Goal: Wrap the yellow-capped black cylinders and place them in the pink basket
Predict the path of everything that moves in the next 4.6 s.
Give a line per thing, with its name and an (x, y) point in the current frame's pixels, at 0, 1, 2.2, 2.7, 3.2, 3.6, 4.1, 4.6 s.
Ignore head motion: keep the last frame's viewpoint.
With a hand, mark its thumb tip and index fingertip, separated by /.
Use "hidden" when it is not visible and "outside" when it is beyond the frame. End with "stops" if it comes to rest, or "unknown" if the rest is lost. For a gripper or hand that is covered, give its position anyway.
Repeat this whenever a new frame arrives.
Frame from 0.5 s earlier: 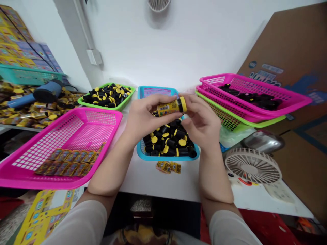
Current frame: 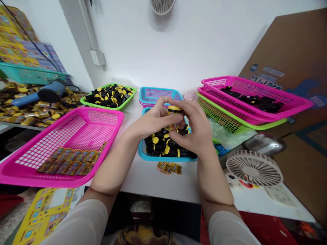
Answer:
black cylinder with yellow cap: (174, 116) (174, 125) hidden (99, 149) stops
yellow printed wrapper sleeve: (173, 120) hidden hidden (99, 149) stops
black cylinder with yellow cap: hidden hidden hidden hidden (162, 134) (171, 134) (197, 109) (209, 112)
yellow printed wrapper sleeve: hidden hidden hidden hidden hidden (165, 172) (186, 110) (181, 117)
left hand: (183, 119)/(174, 106) (183, 135)/(175, 111) (104, 149)/(101, 145) (146, 176)/(143, 176) (161, 174)/(170, 171) (160, 179)/(170, 174) (190, 108)/(183, 113) (183, 118)/(172, 125)
right hand: (172, 127)/(169, 103) (173, 133)/(165, 127) (163, 141)/(158, 133) (153, 143)/(155, 137) (158, 138)/(161, 131) (163, 140)/(167, 132) (188, 110)/(195, 107) (226, 105)/(210, 105)

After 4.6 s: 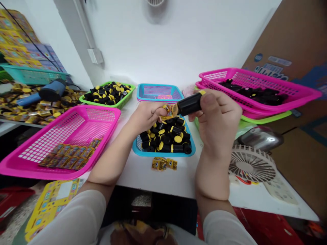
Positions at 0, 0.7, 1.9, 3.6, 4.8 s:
black cylinder with yellow cap: (191, 104) (180, 107) (163, 104) (148, 126) hidden
yellow printed wrapper sleeve: (169, 111) (166, 110) (161, 106) (144, 129) hidden
left hand: (167, 111)/(163, 120) (162, 108)/(174, 101) (167, 104)/(158, 70) unknown
right hand: (204, 95)/(194, 97) (184, 100)/(184, 100) (158, 117)/(157, 97) (158, 137)/(148, 133) (150, 138)/(145, 129)

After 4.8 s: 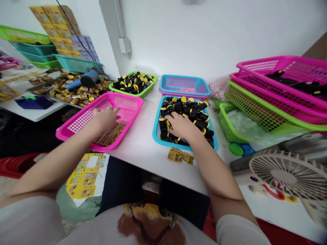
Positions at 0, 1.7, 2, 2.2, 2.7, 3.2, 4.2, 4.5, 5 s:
black cylinder with yellow cap: hidden (238, 81) (280, 89) (245, 101) (227, 100) (224, 100) (216, 106) (207, 104) (200, 107)
yellow printed wrapper sleeve: hidden (185, 75) (193, 98) (198, 111) (193, 110) (193, 108) (191, 113) (193, 110) (188, 107)
right hand: (169, 129)/(165, 120) (231, 88)/(241, 73) (301, 87)/(269, 72) (266, 98)/(237, 85) (238, 96)/(230, 88) (231, 97)/(223, 90) (221, 97)/(212, 98) (204, 109)/(204, 98) (195, 117)/(202, 94)

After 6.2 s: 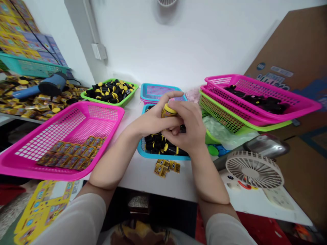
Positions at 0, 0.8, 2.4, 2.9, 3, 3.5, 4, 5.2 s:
black cylinder with yellow cap: (170, 113) (174, 121) (84, 130) hidden hidden hidden hidden hidden
yellow printed wrapper sleeve: (169, 116) (170, 123) (84, 130) hidden hidden hidden hidden hidden
black cylinder with yellow cap: hidden hidden hidden hidden hidden hidden (174, 139) (229, 105)
yellow printed wrapper sleeve: hidden hidden hidden hidden hidden hidden (159, 178) (185, 123)
left hand: (181, 122)/(185, 96) (186, 132)/(190, 92) (93, 138)/(90, 132) (97, 132)/(88, 134) unknown
right hand: (165, 125)/(166, 106) (165, 130)/(164, 118) (176, 127)/(175, 118) (168, 133)/(168, 127) (167, 136)/(166, 130) (163, 143)/(165, 138) (172, 143)/(170, 138) (243, 99)/(244, 118)

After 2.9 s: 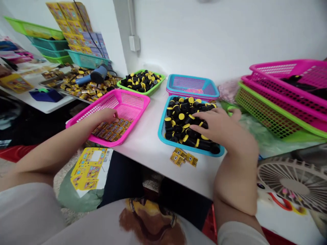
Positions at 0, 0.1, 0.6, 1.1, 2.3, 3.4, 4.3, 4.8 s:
black cylinder with yellow cap: hidden hidden hidden (196, 130) (280, 89) (220, 100) (213, 110) (205, 116)
yellow printed wrapper sleeve: hidden hidden hidden (174, 165) (214, 110) (200, 109) (200, 110) (198, 115)
right hand: (191, 124)/(191, 119) (188, 127)/(188, 122) (183, 133)/(186, 130) (194, 134)/(192, 128) (304, 77)/(300, 107) (229, 94)/(239, 105) (215, 124)/(222, 103) (209, 123)/(209, 106)

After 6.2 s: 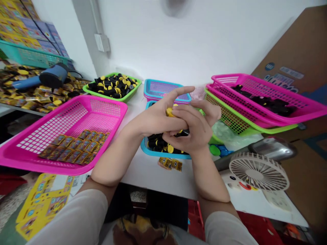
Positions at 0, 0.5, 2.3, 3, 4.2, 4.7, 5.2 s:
black cylinder with yellow cap: (172, 112) (182, 125) hidden hidden hidden hidden hidden
black cylinder with yellow cap: hidden hidden hidden (172, 135) (232, 99) (229, 105) (207, 114)
yellow printed wrapper sleeve: hidden hidden hidden hidden (203, 111) (197, 111) (194, 116)
left hand: (184, 127)/(194, 91) (196, 140)/(204, 81) unknown
right hand: (168, 123)/(166, 110) (175, 136)/(176, 122) (170, 136)/(163, 135) (177, 137)/(166, 131) (226, 104)/(238, 85) (243, 98)/(230, 97) (201, 119)/(211, 106)

